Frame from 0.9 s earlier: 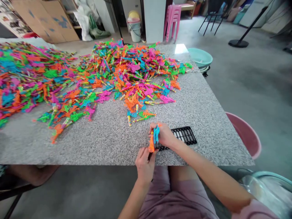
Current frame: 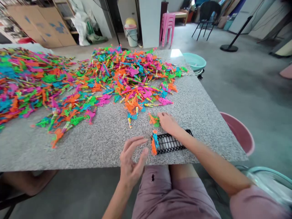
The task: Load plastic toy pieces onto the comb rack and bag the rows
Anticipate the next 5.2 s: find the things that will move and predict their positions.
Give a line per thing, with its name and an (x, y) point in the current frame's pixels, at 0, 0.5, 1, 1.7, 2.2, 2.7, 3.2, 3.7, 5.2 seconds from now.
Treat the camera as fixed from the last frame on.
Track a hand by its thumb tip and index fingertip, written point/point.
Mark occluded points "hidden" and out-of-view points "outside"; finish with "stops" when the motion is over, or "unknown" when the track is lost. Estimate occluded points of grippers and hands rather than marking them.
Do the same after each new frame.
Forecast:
black plastic comb rack: (172, 142) (172, 142) (176, 140) (174, 141) (174, 141) (178, 143) (173, 142) (173, 141) (175, 140)
green and orange toy guns: (154, 120) (177, 137) (161, 148) (160, 143) (163, 145) (165, 145) (160, 144) (155, 144) (163, 143)
pink toy gun: (164, 102) (164, 102) (164, 102) (168, 111) (172, 117) (164, 135) (160, 143) (157, 141) (162, 139)
blue and orange toy guns: hidden hidden hidden hidden hidden hidden hidden (156, 106) (169, 134)
orange toy gun: hidden hidden hidden hidden hidden hidden hidden (145, 110) (156, 118)
left hand: (147, 151)/(149, 143) (159, 140)/(161, 134) (163, 143)/(160, 130) (163, 145)/(157, 129) (165, 145)/(159, 127) (165, 145)/(158, 126) (164, 147)/(163, 133) (159, 148)/(158, 134) (165, 145)/(163, 135)
right hand: (160, 121)/(158, 117) (169, 147)/(170, 147) (160, 153)/(157, 151) (174, 107)/(170, 108) (177, 125)/(178, 122) (158, 136)/(158, 135) (154, 130)/(148, 129) (159, 118)/(151, 118) (159, 136)/(159, 135)

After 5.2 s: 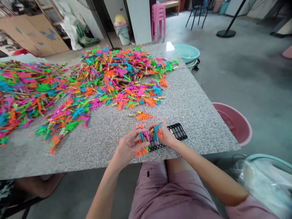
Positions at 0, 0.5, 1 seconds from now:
blue and orange toy guns: (158, 131) (159, 148) (162, 137)
right hand: (148, 134)/(148, 133) (155, 149)/(153, 148) (154, 149)/(155, 147)

